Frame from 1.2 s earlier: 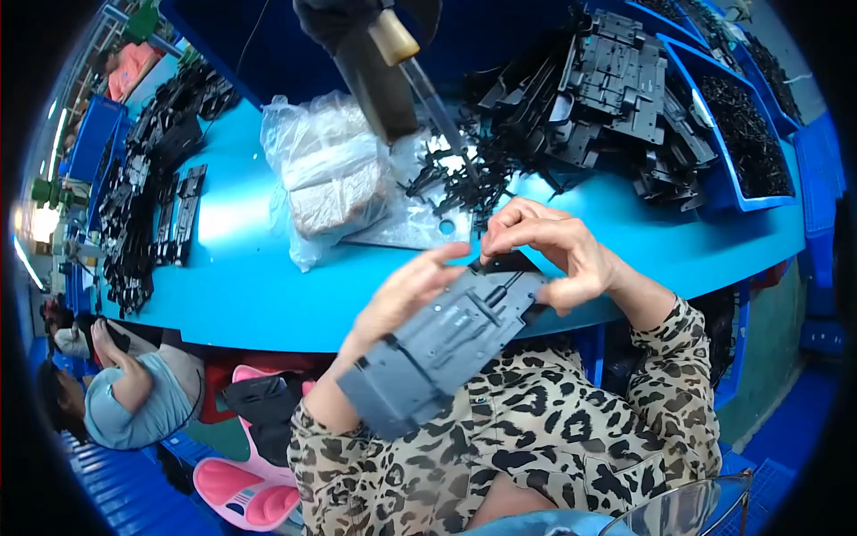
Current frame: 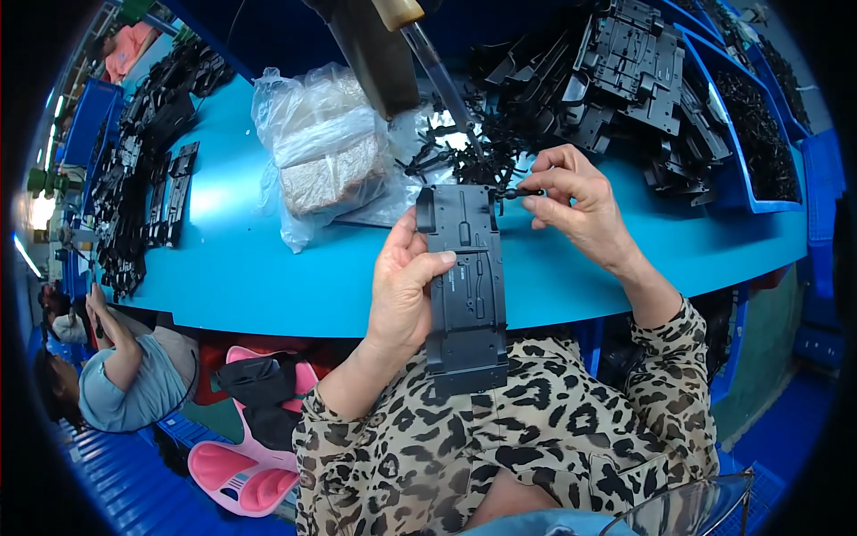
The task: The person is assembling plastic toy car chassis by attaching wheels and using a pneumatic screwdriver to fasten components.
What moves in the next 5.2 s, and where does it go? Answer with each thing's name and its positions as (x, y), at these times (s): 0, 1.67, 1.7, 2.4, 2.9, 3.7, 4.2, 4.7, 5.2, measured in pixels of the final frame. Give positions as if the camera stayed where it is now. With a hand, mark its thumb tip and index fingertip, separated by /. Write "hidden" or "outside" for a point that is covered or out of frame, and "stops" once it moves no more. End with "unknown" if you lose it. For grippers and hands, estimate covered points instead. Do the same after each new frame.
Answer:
black plastic toy car chassis: (465, 285) (483, 298) (483, 298) (483, 299) (485, 301) (475, 301) stops
small black plastic axle piece: (520, 193) (487, 216) (487, 216) (485, 220) (488, 220) (480, 227) stops
left hand: (452, 257)/(439, 205) (486, 268)/(460, 209) stops
right hand: (534, 201)/(529, 189) (501, 236)/(501, 210) (500, 237)/(501, 211) (499, 237)/(496, 211) (501, 240)/(495, 214) (522, 235)/(515, 213) (513, 238)/(504, 219) (513, 245)/(499, 221) (509, 248)/(502, 222)

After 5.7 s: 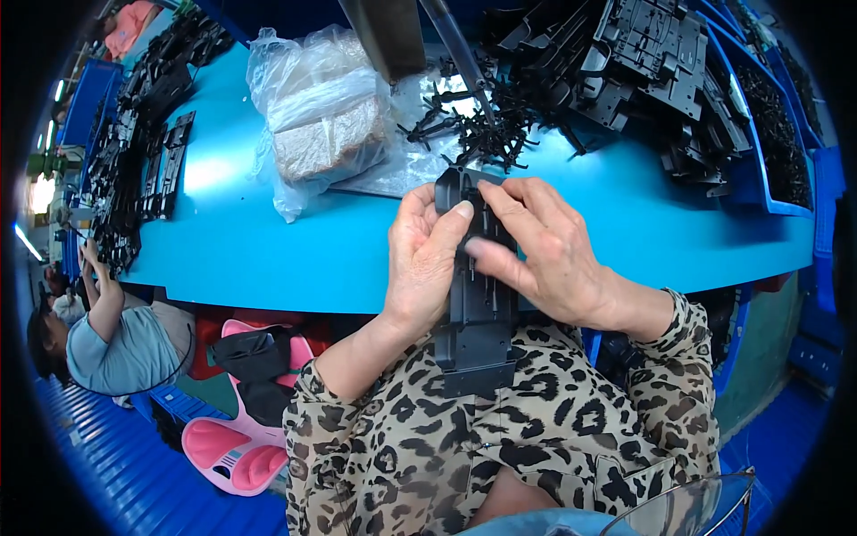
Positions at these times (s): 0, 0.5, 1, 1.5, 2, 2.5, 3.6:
black plastic toy car chassis: (478, 281) (517, 263) (506, 259) (511, 256) (515, 257) stops
left hand: (465, 207)/(459, 190) (485, 212)/(473, 171) (456, 198)/(468, 194) (453, 185)/(467, 191) (435, 169)/(453, 173) (433, 168)/(454, 171) (430, 166)/(451, 180)
right hand: (490, 248)/(494, 189) (528, 190)/(515, 182) (526, 179)/(506, 173) (542, 163)/(512, 160) (538, 145)/(528, 151) stops

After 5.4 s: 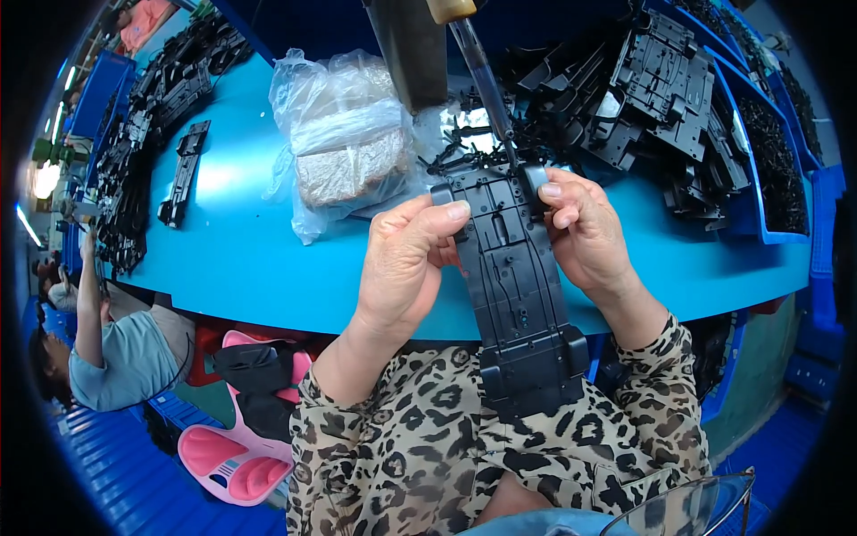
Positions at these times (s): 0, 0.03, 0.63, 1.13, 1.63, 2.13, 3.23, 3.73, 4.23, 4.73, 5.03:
black plastic toy car chassis: (514, 284) (513, 284) (503, 269) (499, 263) (504, 264) (505, 265) (514, 263) (556, 285) (567, 282) stops
left hand: (457, 207)/(464, 217) (456, 205)/(463, 217) (448, 163)/(458, 168) (441, 156)/(450, 157) (441, 155)/(454, 156) (442, 156)/(453, 156) (439, 158)/(468, 163) (475, 198)/(500, 206) (486, 185)/(515, 193) (489, 184)/(518, 195) (492, 183)/(517, 200)
right hand: (549, 186)/(523, 184) (549, 184)/(523, 182) (546, 155)/(550, 179) (539, 147)/(541, 168) (547, 145)/(546, 167) (546, 146)/(544, 169) (544, 148)/(539, 158) (575, 175)/(575, 188) (595, 174)/(582, 180) (599, 173)/(592, 185) (601, 173)/(601, 190)

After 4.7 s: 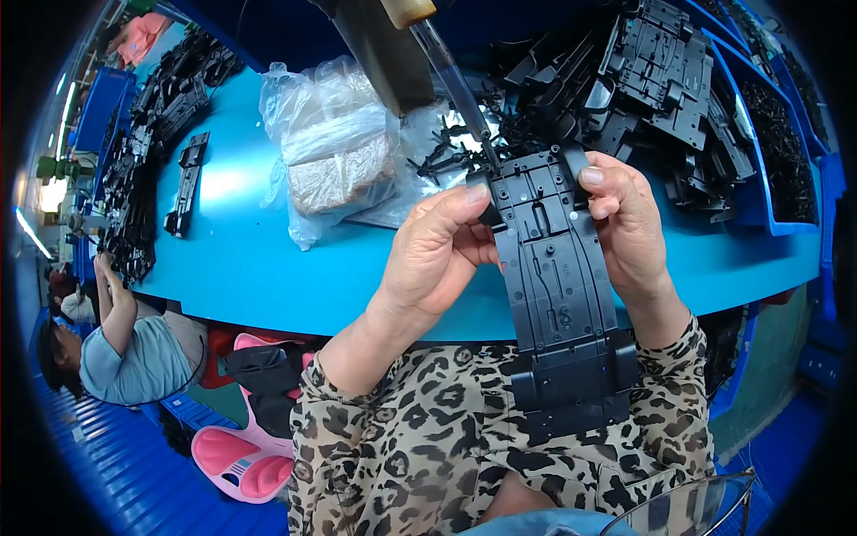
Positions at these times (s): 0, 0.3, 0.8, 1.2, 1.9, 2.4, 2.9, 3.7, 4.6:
black plastic toy car chassis: (558, 285) (560, 283) (563, 284) (564, 284) (551, 275) (555, 260) (552, 257) (554, 256) (554, 251)
left hand: (475, 184)/(506, 194) (477, 183)/(506, 199) (478, 186)/(506, 207) (482, 187)/(509, 207) (469, 184)/(500, 198) (462, 158)/(494, 171) (454, 146)/(490, 155) stops
right hand: (589, 168)/(582, 181) (591, 168)/(592, 185) (596, 172)/(587, 184) (598, 173)/(596, 190) (582, 166)/(570, 174) (581, 142)/(582, 163) (579, 133)/(580, 158) stops

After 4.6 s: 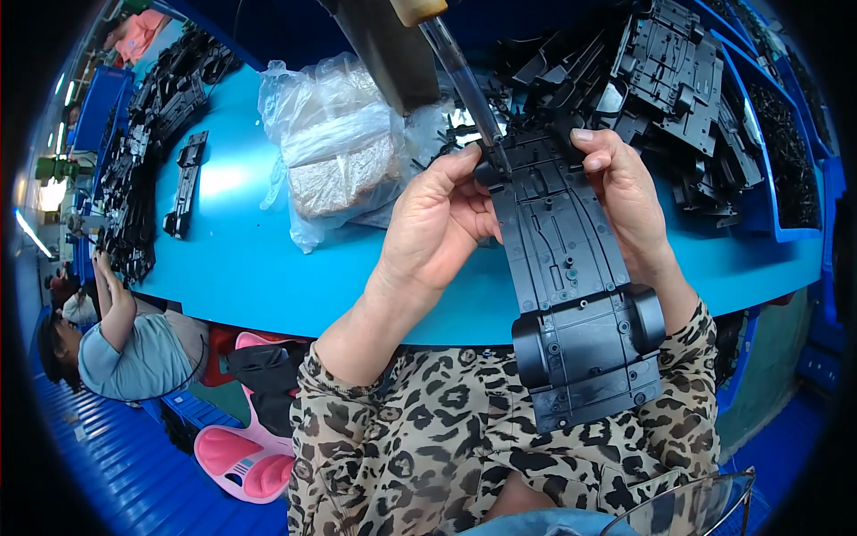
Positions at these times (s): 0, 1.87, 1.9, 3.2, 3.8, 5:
black plastic toy car chassis: (564, 260) (564, 260) (562, 261) (543, 274) (529, 283) (342, 265)
left hand: (462, 145)/(495, 159) (467, 157)/(501, 172) (466, 158)/(501, 171) (468, 208)/(489, 213) (456, 225)/(482, 224) (248, 259)/(265, 242)
right hand: (591, 133)/(592, 159) (584, 138)/(589, 162) (583, 139)/(588, 162) (569, 178)/(553, 174) (555, 194)/(538, 192) (536, 204)/(508, 204)

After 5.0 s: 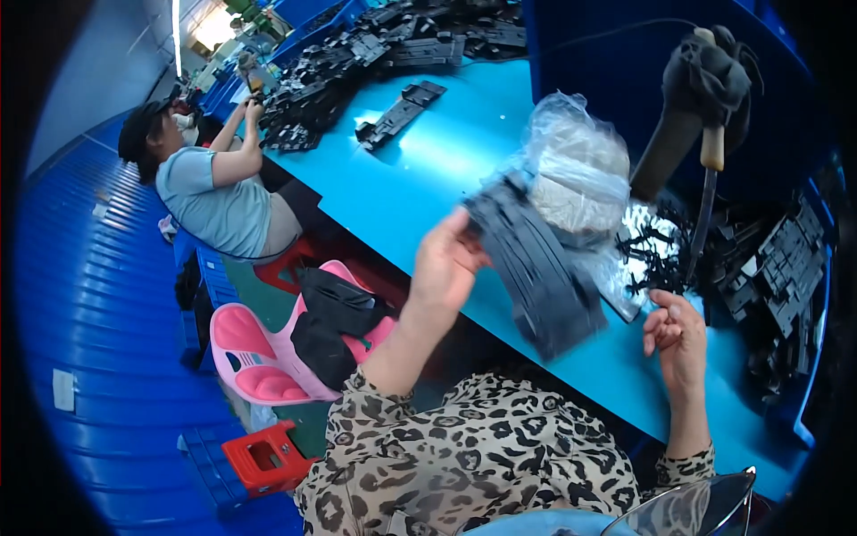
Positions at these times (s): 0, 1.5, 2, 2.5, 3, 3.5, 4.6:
black plastic toy car chassis: (783, 261) (783, 261) (783, 261) (789, 251) (794, 255) (618, 304) (578, 344)
left hand: (460, 207)/(482, 206) outside/(635, 533) (633, 477)/(658, 474) (642, 425)/(652, 434) (641, 410)/(651, 420) (627, 305)/(653, 328) (593, 303)/(602, 277)
right hand: (680, 304)/(658, 296) (743, 270)/(752, 271) (757, 269)/(750, 269) (800, 296)/(799, 299) (810, 283)/(804, 295) (728, 349)/(746, 354) (674, 309)/(680, 297)

